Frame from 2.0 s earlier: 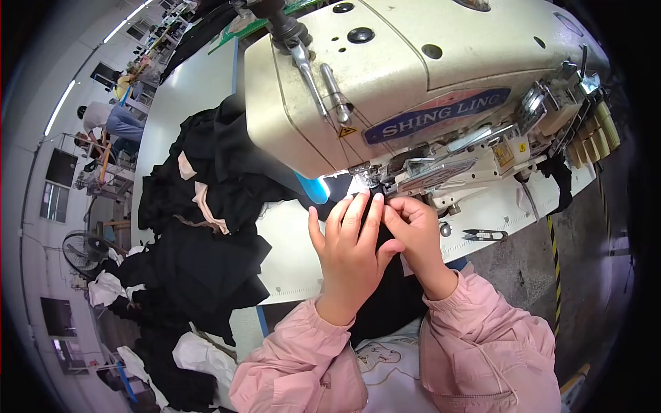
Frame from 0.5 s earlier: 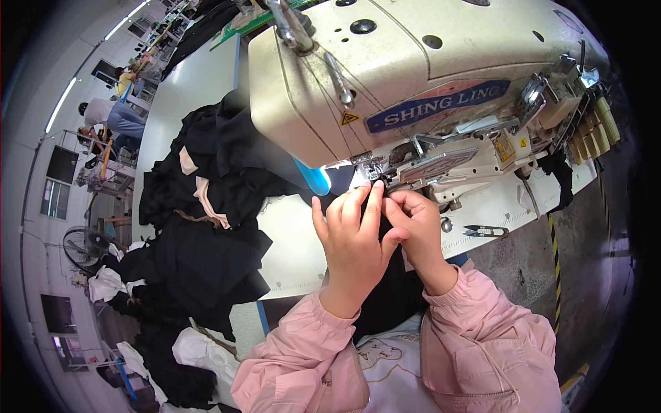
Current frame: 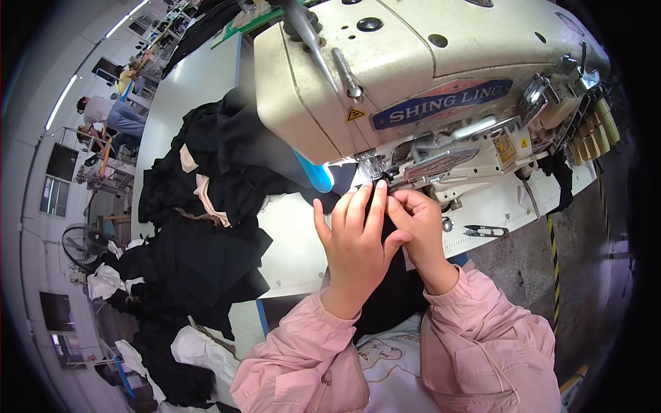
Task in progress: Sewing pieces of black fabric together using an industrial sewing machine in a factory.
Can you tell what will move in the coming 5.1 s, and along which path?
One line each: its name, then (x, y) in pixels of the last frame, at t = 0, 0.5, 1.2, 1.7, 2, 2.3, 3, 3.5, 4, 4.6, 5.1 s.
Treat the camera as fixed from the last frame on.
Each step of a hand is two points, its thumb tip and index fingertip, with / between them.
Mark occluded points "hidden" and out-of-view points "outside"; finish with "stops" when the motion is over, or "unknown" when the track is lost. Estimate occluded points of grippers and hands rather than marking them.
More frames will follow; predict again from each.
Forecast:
black fabric garment: (395, 284) (394, 284) (389, 276) (389, 275) (392, 278) (392, 277) (389, 276) (387, 272) (388, 274) (385, 271) (383, 271)
left hand: (416, 230)/(380, 186) (413, 235)/(382, 191) (400, 233)/(369, 190) (402, 238)/(375, 192) (406, 243)/(380, 194) (408, 242)/(385, 192) (407, 237)/(384, 187) (403, 232)/(383, 184) unknown
right hand: (387, 200)/(382, 203) (389, 198)/(384, 205) (383, 211)/(386, 207) (382, 214)/(383, 219) (386, 215)/(382, 206) (390, 217)/(386, 217) (389, 212)/(384, 215) (388, 209)/(383, 203) (388, 210)/(389, 219) (388, 208)/(386, 211) (388, 209)/(385, 204)

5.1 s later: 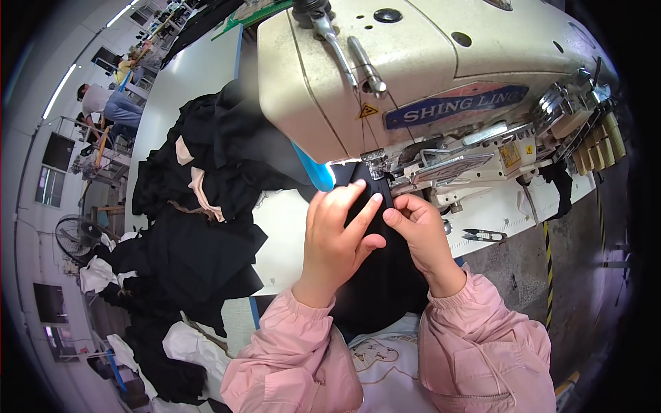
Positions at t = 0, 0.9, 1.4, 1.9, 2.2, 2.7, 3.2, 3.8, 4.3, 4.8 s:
black fabric garment: (380, 274) (383, 277) (378, 273) (383, 277) (381, 276) (376, 270) (337, 253) (375, 277) (377, 274) (374, 268)
left hand: (392, 244)/(379, 192) (400, 247)/(384, 195) (390, 241)/(384, 188) (398, 248)/(385, 195) (393, 244)/(385, 192) (383, 239)/(362, 187) (273, 230)/(273, 220) (401, 247)/(382, 198) (402, 246)/(384, 195) (399, 241)/(383, 187)
right hand: (386, 210)/(384, 205) (389, 210)/(389, 223) (387, 204)/(383, 213) (387, 208)/(380, 212) (387, 205)/(382, 214) (386, 202)/(382, 211) (382, 221)/(382, 215) (393, 215)/(390, 224) (390, 215)/(394, 229) (388, 205)/(387, 215)

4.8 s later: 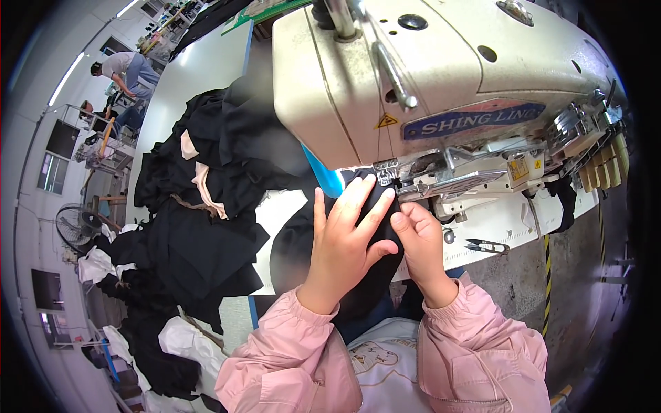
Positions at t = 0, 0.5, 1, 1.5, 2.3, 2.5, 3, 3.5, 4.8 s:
left hand: (402, 248)/(389, 193) (404, 258)/(391, 204) (401, 254)/(390, 201) (393, 249)/(383, 197) (387, 243)/(374, 196) (386, 242)/(373, 195) (398, 254)/(386, 206) (401, 258)/(391, 204) (396, 253)/(391, 200)
right hand: (393, 212)/(392, 221) (391, 216)/(390, 220) (389, 217)/(388, 217) (394, 219)/(392, 216) (389, 223)/(384, 227) (391, 227)/(386, 220) (391, 224)/(386, 223) (391, 233)/(392, 238) (392, 217)/(387, 218)

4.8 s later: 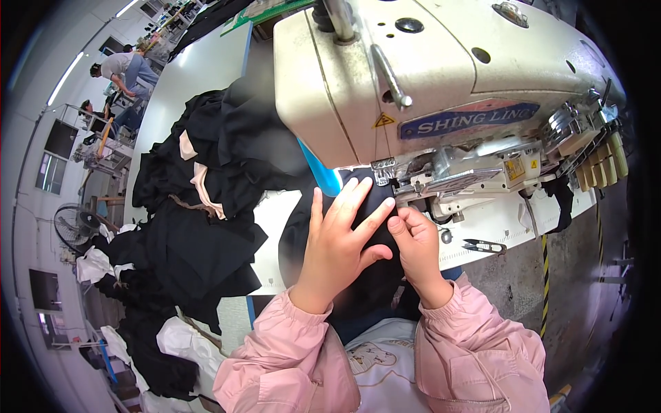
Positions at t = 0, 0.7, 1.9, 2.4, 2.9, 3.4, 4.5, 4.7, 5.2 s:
black fabric garment: (372, 277) (371, 276) (365, 248) (373, 271) (372, 270) (371, 271) (367, 250) (372, 261) (370, 273)
left hand: (394, 253)/(389, 200) (392, 254)/(388, 202) (348, 219)/(345, 199) (395, 247)/(388, 203) (393, 248)/(386, 199) (393, 248)/(387, 200) (367, 229)/(353, 189) (381, 239)/(370, 199) (396, 253)/(388, 204)
right hand: (390, 217)/(385, 218) (389, 213)/(378, 207) (385, 223)/(385, 227) (388, 223)/(382, 226) (388, 215)/(378, 211) (390, 213)/(378, 210) (389, 233)/(389, 224) (385, 236)/(387, 229) (389, 235)/(390, 245)

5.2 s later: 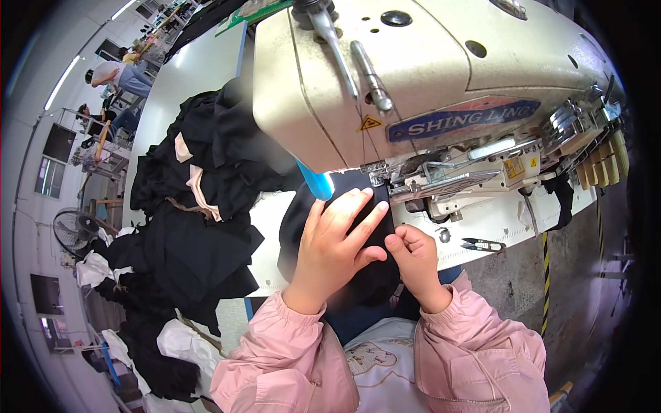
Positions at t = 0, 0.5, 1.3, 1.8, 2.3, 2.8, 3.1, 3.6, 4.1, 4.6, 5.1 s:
black fabric garment: (367, 275) (364, 270) (364, 270) (365, 267) (341, 236) (301, 228) (292, 234) stops
left hand: (393, 255)/(384, 205) (385, 250)/(382, 199) (385, 253)/(385, 203) (381, 249)/(379, 199) (285, 231)/(278, 221) (367, 243)/(367, 213) (388, 252)/(375, 208) (396, 260)/(383, 205) (394, 261)/(380, 207) (393, 262)/(380, 206) (393, 256)/(382, 199)
right hand: (385, 236)/(387, 245) (384, 225)/(384, 232) (385, 214)/(381, 219) (382, 211)/(376, 214) (384, 217)/(383, 222) (380, 222)/(377, 220) (381, 226)/(379, 229) (384, 226)/(382, 236) (383, 224)/(384, 222) (384, 229)/(380, 228) (384, 224)/(381, 229)

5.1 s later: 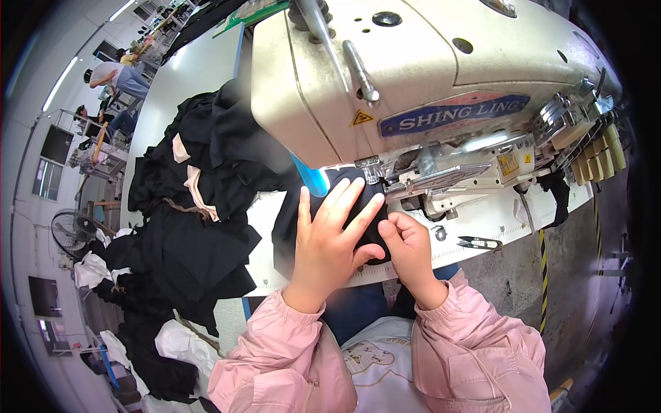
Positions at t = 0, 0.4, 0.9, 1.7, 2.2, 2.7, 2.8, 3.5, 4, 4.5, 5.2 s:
black fabric garment: (288, 231) (290, 228) (356, 213) (313, 224) (294, 218) (292, 218) (292, 218) (284, 214) stops
left hand: (389, 253)/(378, 197) (390, 258)/(380, 204) (380, 251)/(364, 196) (233, 200)/(230, 198) (387, 248)/(375, 206) (390, 255)/(379, 206) (390, 253)/(378, 204) (385, 249)/(379, 200) stops
right hand: (380, 222)/(377, 227) (379, 223)/(376, 232) (379, 216)/(367, 212) (382, 229)/(378, 239) (381, 227)/(377, 224) (382, 233)/(380, 235) (381, 231)/(379, 233) (380, 221)/(377, 223) (379, 218)/(373, 220) (379, 216)/(371, 215) (377, 221)/(374, 221)

